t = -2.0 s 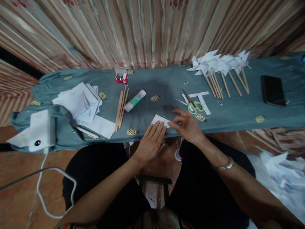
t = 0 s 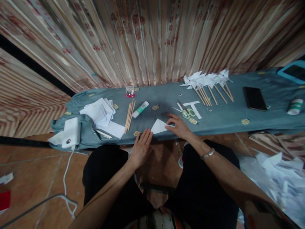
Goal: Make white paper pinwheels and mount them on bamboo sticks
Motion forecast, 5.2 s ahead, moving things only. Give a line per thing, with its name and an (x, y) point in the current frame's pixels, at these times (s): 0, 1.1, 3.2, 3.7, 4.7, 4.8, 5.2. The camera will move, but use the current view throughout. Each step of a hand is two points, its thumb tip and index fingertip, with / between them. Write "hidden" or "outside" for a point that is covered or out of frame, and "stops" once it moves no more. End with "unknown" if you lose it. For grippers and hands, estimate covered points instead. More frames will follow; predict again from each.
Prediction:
white paper square: (160, 127) (160, 114) (160, 107) (161, 110) (154, 103) (151, 101) (148, 98)
green-handled scissors: (185, 110) (184, 110) (177, 110) (176, 107) (174, 111) (169, 115) (156, 126)
left hand: (150, 146)/(153, 133) (155, 117)/(156, 117) (158, 110)/(152, 98) (159, 109)/(157, 105) (154, 105)/(151, 106) (151, 102)/(149, 102) (148, 99)/(146, 99)
right hand: (166, 127)/(166, 126) (182, 109)/(181, 107) (176, 108)/(174, 111) (167, 110)/(172, 106) (169, 109)/(168, 111) (165, 114)/(163, 115) (151, 127)/(151, 128)

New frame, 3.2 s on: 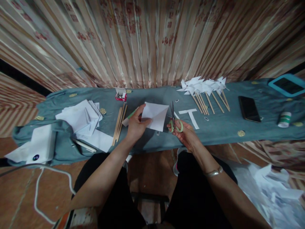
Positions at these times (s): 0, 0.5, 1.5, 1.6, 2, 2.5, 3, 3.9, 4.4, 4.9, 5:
white paper square: (155, 116) (157, 120) (149, 112) (145, 110) (142, 106) (145, 106) stops
green-handled scissors: (174, 120) (173, 117) (171, 122) (166, 127) (150, 138) (154, 133) stops
left hand: (153, 120)/(146, 105) (154, 120)/(152, 114) (149, 115)/(146, 115) (146, 112)/(143, 111) (142, 108)/(140, 106) (145, 110)/(143, 111) stops
right hand: (174, 121)/(171, 122) (164, 121)/(169, 115) (167, 122)/(164, 121) (162, 128)/(159, 127) (144, 143)/(144, 141) (150, 135)/(148, 136) (150, 136)/(148, 136) (148, 137)/(148, 137) stops

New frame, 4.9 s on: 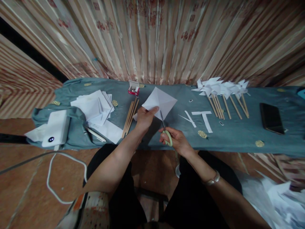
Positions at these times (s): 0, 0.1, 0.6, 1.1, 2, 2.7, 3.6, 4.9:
white paper square: (160, 103) (160, 103) (160, 104) (161, 104) (162, 105) (161, 106) (164, 110) (165, 109)
green-handled scissors: (165, 130) (165, 130) (165, 129) (166, 129) (166, 129) (166, 129) (188, 124) (177, 135)
left hand: (160, 107)/(157, 108) (160, 107)/(157, 108) (160, 109)/(157, 110) (161, 110)/(158, 109) (162, 110)/(159, 110) (162, 110)/(158, 111) (162, 113)/(161, 109) (163, 111)/(161, 108)
right hand: (159, 135)/(159, 134) (159, 135)/(159, 133) (159, 133)/(160, 133) (160, 133)/(160, 133) (159, 133)/(161, 133) (159, 133)/(161, 134) (182, 125)/(180, 125) (173, 142)/(169, 139)

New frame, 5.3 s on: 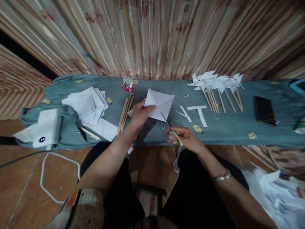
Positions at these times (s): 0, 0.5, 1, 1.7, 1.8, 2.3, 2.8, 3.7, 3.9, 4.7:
white paper square: (159, 105) (160, 106) (161, 107) (161, 108) (161, 108) (155, 104) (166, 123) (163, 108) (157, 102) (159, 104)
green-handled scissors: (171, 130) (171, 130) (171, 130) (171, 130) (171, 130) (179, 124) (185, 115) (179, 116) (176, 122) (172, 131)
left hand: (157, 107)/(155, 104) (158, 108)/(156, 106) (159, 110)/(157, 107) (159, 110)/(157, 107) (159, 110)/(157, 107) (154, 106)/(152, 102) (164, 124)/(164, 116) (162, 110)/(158, 114) (155, 105)/(152, 107) (158, 107)/(155, 109)
right hand: (167, 138)/(164, 135) (167, 137)/(164, 133) (166, 138)/(164, 134) (165, 137)/(165, 133) (165, 137)/(164, 134) (174, 129)/(173, 127) (174, 122)/(178, 115) (168, 121)/(173, 116) (170, 124)/(168, 125) (167, 136)/(167, 136)

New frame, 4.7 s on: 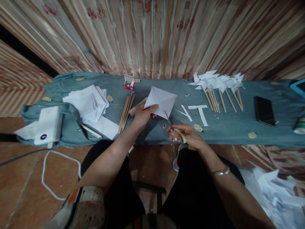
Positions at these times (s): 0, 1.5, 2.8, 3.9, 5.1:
white paper square: (160, 102) (162, 105) (162, 106) (170, 119) (169, 104)
green-handled scissors: (173, 129) (174, 128) (174, 128) (193, 116) (183, 110)
left hand: (159, 106)/(156, 107) (161, 108)/(157, 109) (162, 109)/(158, 111) (167, 122)/(163, 121) (164, 110)/(162, 110)
right hand: (169, 135)/(168, 135) (168, 135)/(168, 131) (168, 135)/(168, 131) (181, 120)/(184, 114) (171, 111)/(177, 111)

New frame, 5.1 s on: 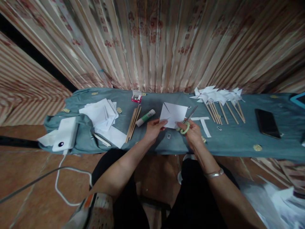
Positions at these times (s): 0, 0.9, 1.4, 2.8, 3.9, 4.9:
white paper square: (173, 116) (162, 107) (169, 112) (170, 113) (170, 113) (172, 115)
green-handled scissors: (186, 122) (180, 139) stops
left hand: (169, 121)/(167, 121) (158, 114)/(155, 114) (164, 117)/(161, 117) (165, 118)/(161, 118) (165, 119)/(162, 119) (167, 120)/(164, 121)
right hand: (176, 123)/(181, 122) (175, 142)/(176, 145) (176, 142)/(177, 145) (175, 144)/(177, 146) stops

